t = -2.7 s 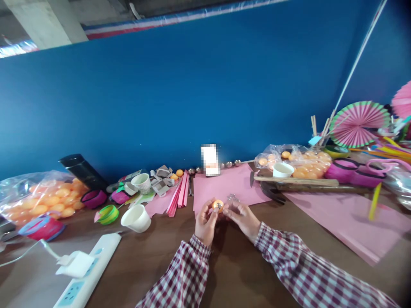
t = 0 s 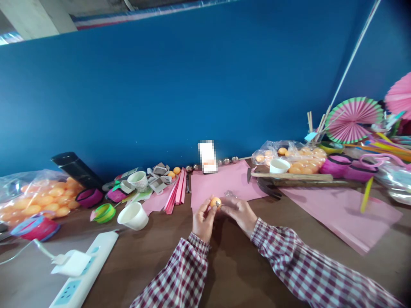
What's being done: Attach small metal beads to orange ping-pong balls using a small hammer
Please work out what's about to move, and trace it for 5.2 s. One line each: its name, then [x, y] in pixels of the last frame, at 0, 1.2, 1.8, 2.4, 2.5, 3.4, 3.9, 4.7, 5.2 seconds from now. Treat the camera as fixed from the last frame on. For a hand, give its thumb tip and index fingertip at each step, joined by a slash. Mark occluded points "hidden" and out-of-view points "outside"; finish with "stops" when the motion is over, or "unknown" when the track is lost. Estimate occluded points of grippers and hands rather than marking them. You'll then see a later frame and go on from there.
right hand: [222, 208]/[218, 199] [220, 213]/[218, 200] [220, 214]/[218, 199] [221, 213]/[216, 202] [220, 213]/[217, 201] [224, 208]/[220, 199] [226, 207]/[219, 199] [242, 198]/[234, 196] [240, 198]/[236, 198]

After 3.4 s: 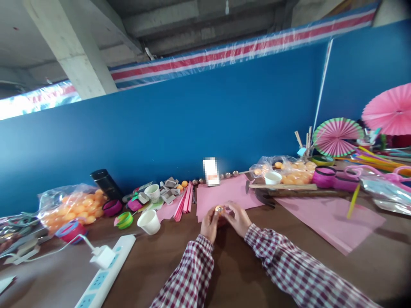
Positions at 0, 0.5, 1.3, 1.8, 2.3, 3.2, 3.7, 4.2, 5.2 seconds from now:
right hand: [224, 213]/[221, 206] [226, 212]/[219, 206] [240, 206]/[234, 204] [239, 206]/[236, 207] [239, 205]/[235, 204] [240, 206]/[237, 206] [241, 201]/[240, 201] [245, 195]/[247, 195] [233, 204]/[232, 203]

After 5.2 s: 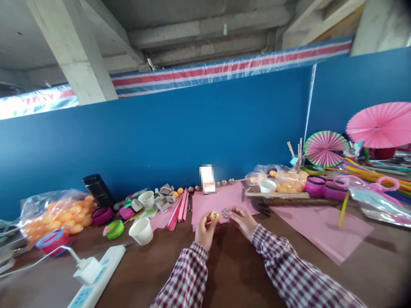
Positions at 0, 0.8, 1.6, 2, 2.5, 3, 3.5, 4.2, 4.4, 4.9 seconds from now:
right hand: [229, 212]/[228, 211] [221, 217]/[223, 218] [221, 217]/[222, 221] [221, 216]/[222, 221] [220, 216]/[223, 222] [221, 216]/[223, 222] [220, 217]/[223, 222] [222, 219]/[218, 213] stops

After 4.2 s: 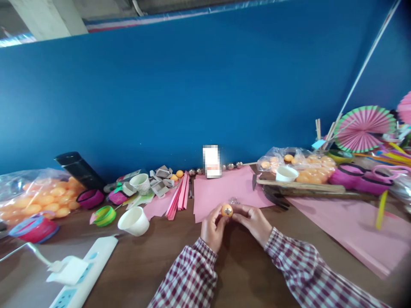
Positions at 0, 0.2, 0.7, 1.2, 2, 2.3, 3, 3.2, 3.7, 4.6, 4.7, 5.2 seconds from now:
left hand: [227, 216]/[224, 202] [226, 216]/[225, 203] [228, 217]/[226, 204] [228, 214]/[229, 206] [224, 212]/[224, 208] [221, 211]/[219, 206] [216, 208]/[220, 203] [226, 213]/[220, 203] [230, 216]/[223, 207] [233, 219]/[226, 209] stops
right hand: [234, 215]/[228, 206] [234, 215]/[228, 206] [232, 214]/[227, 206] [230, 218]/[227, 207] [230, 220]/[226, 207] [241, 205]/[236, 195] [245, 206]/[243, 208] [244, 204]/[242, 205] [237, 211]/[236, 211] [233, 215]/[234, 219] stops

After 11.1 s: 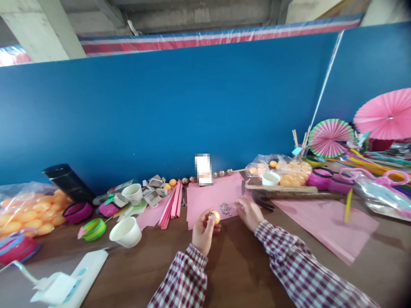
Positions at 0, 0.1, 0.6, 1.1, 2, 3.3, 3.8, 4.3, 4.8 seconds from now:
left hand: [215, 216]/[213, 210] [216, 218]/[212, 209] [219, 221]/[212, 213] [218, 221]/[212, 210] [221, 222]/[215, 211] stops
right hand: [236, 206]/[233, 204] [233, 211]/[230, 209] [233, 212]/[233, 213] [228, 214]/[227, 215] [224, 215]/[223, 216] [223, 217]/[225, 223] stops

